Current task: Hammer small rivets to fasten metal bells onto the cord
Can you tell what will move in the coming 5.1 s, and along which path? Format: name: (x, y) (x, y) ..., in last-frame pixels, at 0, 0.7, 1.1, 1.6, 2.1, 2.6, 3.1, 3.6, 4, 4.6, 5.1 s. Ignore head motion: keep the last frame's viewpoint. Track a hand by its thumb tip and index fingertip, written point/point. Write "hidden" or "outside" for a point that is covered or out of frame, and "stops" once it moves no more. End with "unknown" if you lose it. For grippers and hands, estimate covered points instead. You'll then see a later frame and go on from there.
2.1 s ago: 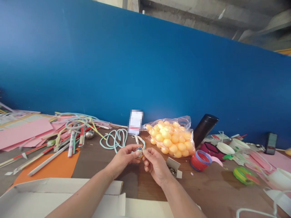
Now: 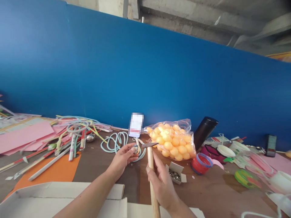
small hammer with wooden handle: hidden (150, 174) (151, 173) (149, 174) (149, 174) (149, 173) (149, 173) (148, 174) (149, 173) (150, 174) (151, 180)

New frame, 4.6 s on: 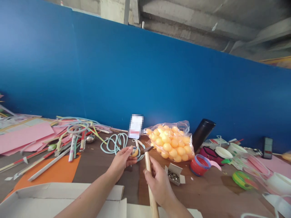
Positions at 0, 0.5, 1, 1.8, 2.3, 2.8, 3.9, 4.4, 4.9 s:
orange ball covered with silver studs: (135, 151) (133, 151) (129, 148) (130, 148) (132, 149) (132, 150) (136, 151) stops
small hammer with wooden handle: (149, 174) (150, 181) (151, 203) stops
left hand: (134, 148)/(135, 148) (133, 147)/(133, 150) (128, 145)/(128, 146) (129, 145)/(130, 148) (130, 146)/(131, 148) (130, 146)/(130, 148) (134, 149)/(137, 146) stops
right hand: (147, 170)/(146, 156) (151, 169)/(150, 163) (133, 169)/(131, 166) (136, 169)/(134, 168) (134, 167)/(131, 166) (134, 158)/(135, 161) (139, 155)/(138, 155) stops

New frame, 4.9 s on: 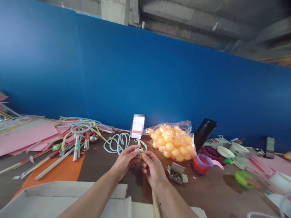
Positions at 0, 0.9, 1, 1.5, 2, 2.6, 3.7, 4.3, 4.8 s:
small hammer with wooden handle: (155, 202) (155, 202) (155, 202) (155, 202) (155, 202) (155, 202) (155, 202) (154, 175) (151, 166)
right hand: (144, 154)/(144, 155) (143, 154)/(143, 156) (144, 154)/(143, 156) (144, 153)/(143, 156) (144, 153)/(143, 156) (144, 153)/(144, 155) (145, 158)/(146, 158) (153, 178)/(151, 173) (148, 171)/(148, 163)

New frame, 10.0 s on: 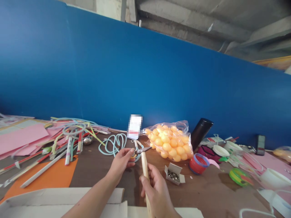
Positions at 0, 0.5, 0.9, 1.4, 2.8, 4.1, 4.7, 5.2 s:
small hammer with wooden handle: (145, 174) (146, 175) (146, 174) (146, 175) (146, 176) (147, 175) (146, 176) (142, 182)
right hand: (143, 175)/(144, 165) (143, 174)/(144, 165) (143, 174)/(143, 165) (143, 174)/(144, 165) (144, 174)/(143, 166) (144, 174)/(144, 164) (144, 174)/(144, 165) (143, 178)/(141, 172)

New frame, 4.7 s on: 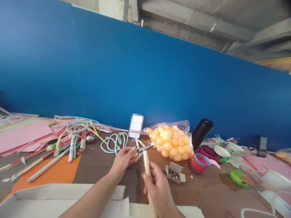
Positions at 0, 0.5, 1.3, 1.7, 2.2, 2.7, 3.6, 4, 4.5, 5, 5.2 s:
small hammer with wooden handle: (148, 173) (144, 180) stops
small metal rivet: hidden hidden hidden hidden (162, 158) (141, 151) (139, 155) stops
right hand: (145, 172)/(146, 163) (145, 177)/(142, 170) (177, 173)/(176, 180) (175, 171)/(174, 174) (162, 159)/(162, 162) (143, 148)/(141, 151) (142, 152)/(141, 154) (142, 153)/(140, 154) (144, 152)/(143, 153) stops

